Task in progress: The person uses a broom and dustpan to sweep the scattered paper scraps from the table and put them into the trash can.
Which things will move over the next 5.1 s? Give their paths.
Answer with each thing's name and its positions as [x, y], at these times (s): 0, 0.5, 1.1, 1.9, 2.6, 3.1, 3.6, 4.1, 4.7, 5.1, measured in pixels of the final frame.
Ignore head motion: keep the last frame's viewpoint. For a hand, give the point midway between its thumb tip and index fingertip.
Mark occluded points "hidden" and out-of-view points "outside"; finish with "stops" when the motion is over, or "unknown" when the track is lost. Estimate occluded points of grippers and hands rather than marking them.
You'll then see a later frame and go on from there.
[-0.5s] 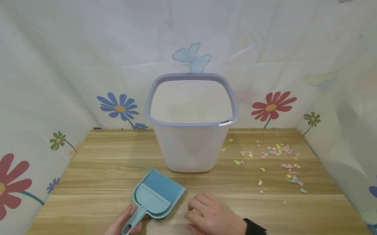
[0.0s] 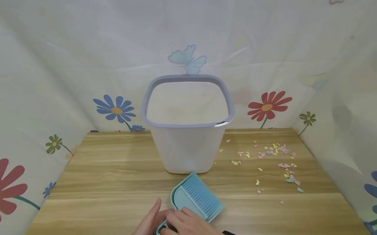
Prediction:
teal plastic dustpan: [180, 202] [205, 204] [203, 201] [203, 203] [204, 203] [203, 204] [201, 203] [201, 202] stops
small teal hand brush: [178, 200] [203, 203] [207, 198] [225, 186] [261, 162] [245, 168] [235, 159] [225, 155] [233, 185] [251, 169]
bunch of pastel paper scraps: [245, 167] [245, 167] [245, 167] [245, 167] [245, 167] hidden hidden hidden [243, 193] [237, 186]
right hand: outside [174, 233] [182, 214] [228, 175] [266, 155] [249, 169] [240, 156] [233, 156] [245, 183] [256, 165]

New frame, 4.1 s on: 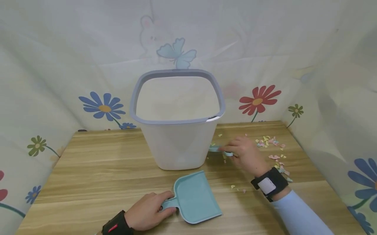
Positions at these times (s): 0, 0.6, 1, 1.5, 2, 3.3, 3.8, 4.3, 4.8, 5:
teal plastic dustpan: [195, 198] [194, 197] [194, 196] [193, 196] [193, 196] [191, 197] [190, 197] [163, 200] [119, 181] [103, 158]
small teal hand brush: [218, 150] [227, 179] [244, 163] [237, 165] [213, 180] [240, 177] [213, 179] [236, 179] [247, 183] [248, 184]
bunch of pastel paper scraps: hidden [236, 187] [231, 180] [227, 179] [193, 195] [187, 198] [185, 199] [158, 201] [114, 182] [100, 161]
left hand: [180, 202] [180, 201] [180, 200] [180, 200] [178, 199] [176, 199] [174, 202] [148, 204] [103, 188] [88, 170]
right hand: [225, 151] [238, 177] [249, 158] [238, 166] [219, 169] [240, 173] [221, 164] [244, 165] [257, 167] [258, 167]

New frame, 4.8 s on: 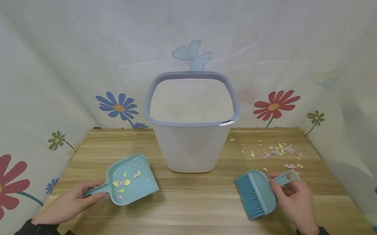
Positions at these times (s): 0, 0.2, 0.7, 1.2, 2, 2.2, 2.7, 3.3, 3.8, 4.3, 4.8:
teal plastic dustpan: [130, 180] [115, 157] [101, 101] [143, 76] [185, 89] [189, 94] [163, 81] [163, 139] [189, 195] [195, 207] [193, 206]
small teal hand brush: [260, 192] [261, 192] [260, 192] [259, 194] [260, 194] [260, 194] [260, 194] [260, 194] [263, 188] [253, 144] [240, 143]
bunch of pastel paper scraps: [125, 181] [112, 160] [100, 108] [141, 98] [180, 110] hidden hidden hidden hidden hidden hidden
left hand: [114, 186] [101, 167] [85, 122] [127, 97] [164, 103] [165, 105] [145, 107] [140, 158] [166, 200] [178, 210] [176, 208]
right hand: [271, 176] [273, 175] [274, 176] [273, 177] [273, 177] [273, 177] [273, 177] [274, 177] [277, 170] [262, 147] [252, 149]

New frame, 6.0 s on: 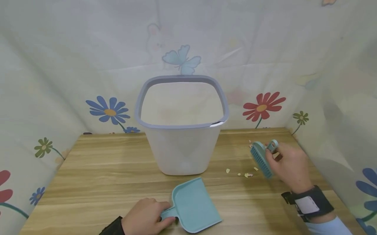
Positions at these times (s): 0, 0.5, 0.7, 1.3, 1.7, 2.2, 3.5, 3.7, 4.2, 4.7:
small teal hand brush: [262, 157] [243, 158] [232, 167] [224, 178] [237, 154] [219, 183] [237, 191] [227, 202] [224, 195] [226, 190]
bunch of pastel paper scraps: [244, 173] [234, 172] [230, 177] [216, 192] [216, 192] [217, 192] [205, 207] [205, 207] [200, 206] [203, 213]
right hand: [269, 150] [246, 159] [233, 166] [229, 173] [243, 156] [223, 188] [242, 178] [230, 188] [230, 178] [237, 172]

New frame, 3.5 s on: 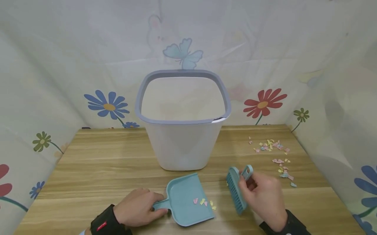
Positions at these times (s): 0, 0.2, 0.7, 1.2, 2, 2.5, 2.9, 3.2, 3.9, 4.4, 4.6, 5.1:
teal plastic dustpan: [187, 200] [187, 201] [187, 200] [190, 205] [183, 204] [167, 204] [137, 196] [115, 178] [94, 106] [125, 83] [145, 81] [175, 86]
small teal hand brush: [237, 187] [227, 198] [224, 192] [226, 186] [208, 195] [225, 188] [239, 188] [247, 191] stops
bunch of pastel paper scraps: [204, 203] [204, 203] [200, 202] [203, 209] [193, 207] [179, 206] [149, 196] [129, 177] [111, 105] [133, 93] [148, 99] [173, 107]
left hand: [168, 208] [169, 208] [168, 206] [169, 209] [161, 210] [146, 210] [120, 205] [100, 185] [72, 120] [103, 93] [125, 94] [153, 97]
right hand: [242, 175] [230, 184] [231, 175] [238, 169] [216, 179] [234, 172] [248, 172] [256, 173] [260, 174] stops

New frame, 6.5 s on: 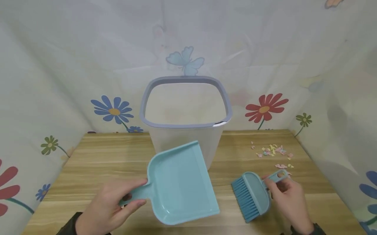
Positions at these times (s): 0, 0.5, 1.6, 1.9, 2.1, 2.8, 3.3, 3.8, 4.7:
teal plastic dustpan: [180, 184] [187, 208] [182, 208] [183, 207] [184, 206] [186, 204] stops
small teal hand brush: [254, 195] [262, 153] [235, 166] [235, 166] [249, 159] [240, 172] [229, 157] [226, 179] [238, 176]
bunch of pastel paper scraps: [262, 152] [262, 152] [262, 152] [262, 152] [262, 152] [227, 181] [219, 186] stops
left hand: [153, 189] [168, 208] [168, 205] [169, 204] [169, 203] [171, 206] [169, 211] [169, 212] [171, 209]
right hand: [266, 175] [274, 150] [242, 171] [243, 165] [258, 151] [247, 157] [236, 158] [238, 185] [240, 176]

